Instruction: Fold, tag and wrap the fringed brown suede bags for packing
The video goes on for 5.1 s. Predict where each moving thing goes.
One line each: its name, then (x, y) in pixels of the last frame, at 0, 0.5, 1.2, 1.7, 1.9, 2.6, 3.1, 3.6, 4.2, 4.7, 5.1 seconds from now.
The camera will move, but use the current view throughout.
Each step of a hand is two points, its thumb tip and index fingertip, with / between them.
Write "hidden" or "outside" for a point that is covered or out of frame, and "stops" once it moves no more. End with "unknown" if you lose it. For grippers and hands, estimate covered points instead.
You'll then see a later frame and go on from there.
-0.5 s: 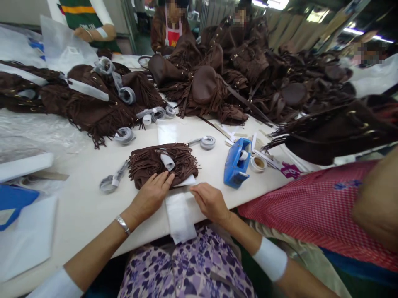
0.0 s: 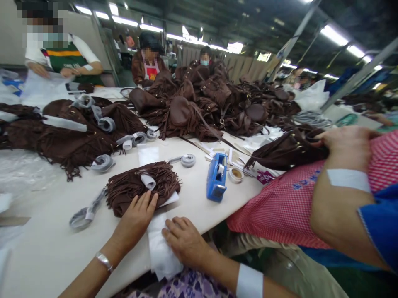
fringed brown suede bag: (143, 188) (140, 192) (134, 184) (137, 193) (140, 189) (138, 191) (141, 192) (145, 189) stops
left hand: (146, 210)/(157, 197) (147, 216)/(157, 201) (161, 215)/(167, 201) (146, 218)/(155, 204) (143, 216)/(152, 201) (143, 215)/(149, 207) (122, 224)/(123, 220) (152, 205)/(155, 195) (139, 196)/(146, 189) (131, 196)/(132, 187) (149, 203)/(149, 194)
right hand: (170, 245)/(163, 232) (159, 196)/(153, 186) (149, 216)/(144, 209) (154, 217)/(153, 200) (157, 215)/(156, 206) (150, 209)/(146, 206) (155, 204)/(151, 198) (157, 202)/(152, 197) (157, 201)/(152, 196) (157, 201)/(152, 196) (167, 188)/(163, 185)

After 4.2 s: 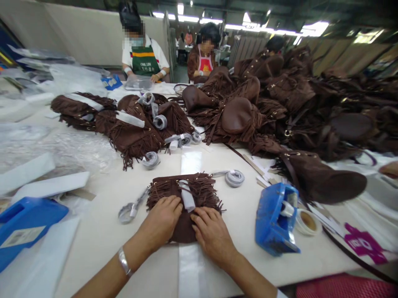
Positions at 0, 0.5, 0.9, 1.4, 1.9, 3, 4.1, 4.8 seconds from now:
left hand: (178, 214)/(186, 206) (171, 218)/(173, 204) (186, 224)/(187, 212) (184, 221)/(186, 211) (185, 223)/(186, 211) (195, 249)/(190, 227) (193, 252)/(190, 225) (189, 250)/(195, 228)
right hand: (195, 227)/(190, 217) (195, 226)/(190, 217) (210, 217)/(206, 210) (197, 188)/(189, 175) (204, 179)/(200, 170) (215, 197)/(221, 181) (208, 195)/(209, 182) (215, 244)/(217, 218)

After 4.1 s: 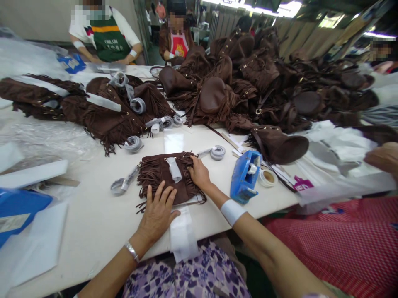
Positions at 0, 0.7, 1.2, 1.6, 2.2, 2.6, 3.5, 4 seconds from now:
fringed brown suede bag: (170, 178) (172, 179) (175, 179) (180, 176) (183, 174) (182, 174) (180, 178) (178, 179)
left hand: (180, 211)/(176, 191) (177, 210)/(180, 192) (178, 209)/(182, 192) (179, 208)/(187, 192) (180, 208)/(190, 192) (185, 209)/(191, 190) (195, 205)/(206, 191) (192, 206)/(204, 194)
right hand: (191, 168)/(191, 157) (198, 202)/(198, 182) (206, 183)/(213, 175) (197, 176)/(195, 175) (209, 187)/(207, 181) (205, 187)/(204, 188) (190, 152)/(192, 154) (184, 152)/(185, 151)

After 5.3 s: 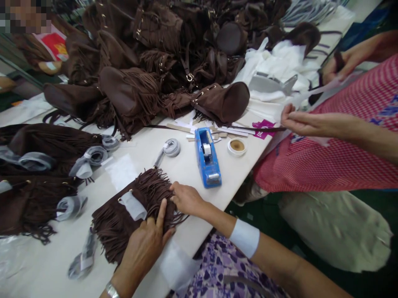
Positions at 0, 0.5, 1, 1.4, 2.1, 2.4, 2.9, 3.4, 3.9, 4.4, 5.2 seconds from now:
fringed brown suede bag: (133, 214) (134, 215) (138, 215) (137, 217) (125, 230) (123, 234) (121, 233) (120, 237) (133, 222) (134, 219) (120, 231)
left hand: (170, 226)/(166, 202) (168, 227)/(169, 202) (169, 230)/(168, 203) (168, 232)/(167, 204) (147, 258)/(141, 239) (142, 256)/(137, 242) (129, 273)/(107, 273) (86, 285)/(87, 274) (101, 205)/(102, 204) (111, 200)/(109, 201) (113, 263)/(106, 258)
right hand: (174, 197)/(171, 189) (176, 198)/(175, 195) (151, 176)/(150, 172) (147, 173)/(147, 169) (155, 214)/(151, 215) (143, 262)/(129, 256) (148, 254)/(134, 250) (148, 253)/(133, 250) (149, 249)/(114, 258) (148, 248)/(116, 258) (146, 246)/(111, 258)

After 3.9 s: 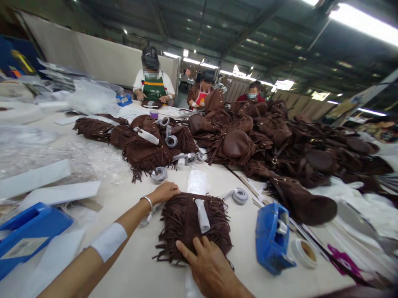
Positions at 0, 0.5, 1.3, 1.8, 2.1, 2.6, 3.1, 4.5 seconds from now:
left hand: (181, 193)/(178, 192) (183, 194)/(179, 193) (165, 243)/(167, 234) (160, 247)/(166, 242) (164, 248)/(169, 236) (160, 251)/(167, 244) (162, 250)/(169, 240) (160, 255)/(167, 241)
right hand: (195, 264)/(179, 241) (194, 263)/(177, 243) (199, 259)/(179, 240) (204, 258)/(183, 239) (202, 258)/(184, 239) (202, 257)/(187, 239) (202, 256)/(188, 240) (202, 260)/(186, 245)

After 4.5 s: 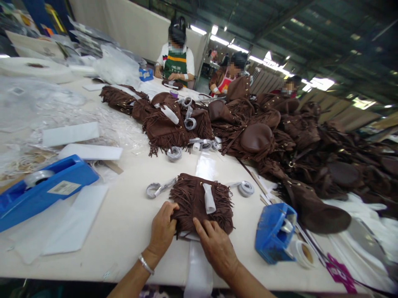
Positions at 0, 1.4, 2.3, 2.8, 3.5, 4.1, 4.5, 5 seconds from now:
fringed brown suede bag: (201, 205) (200, 207) (196, 212) (201, 206) (207, 206) (205, 209) (207, 207) (210, 207)
left hand: (171, 221)/(178, 212) (190, 222)/(190, 204) (195, 224)/(188, 203) (189, 226)/(190, 211) (194, 226)/(194, 206) (196, 225)/(195, 205) (195, 225)/(195, 205) (198, 227)/(192, 205)
right hand: (206, 235)/(195, 219) (202, 237)/(197, 230) (175, 170)/(177, 169) (175, 203)/(174, 189) (204, 247)/(203, 225) (245, 237)/(238, 226) (203, 248)/(203, 224) (202, 244)/(205, 219)

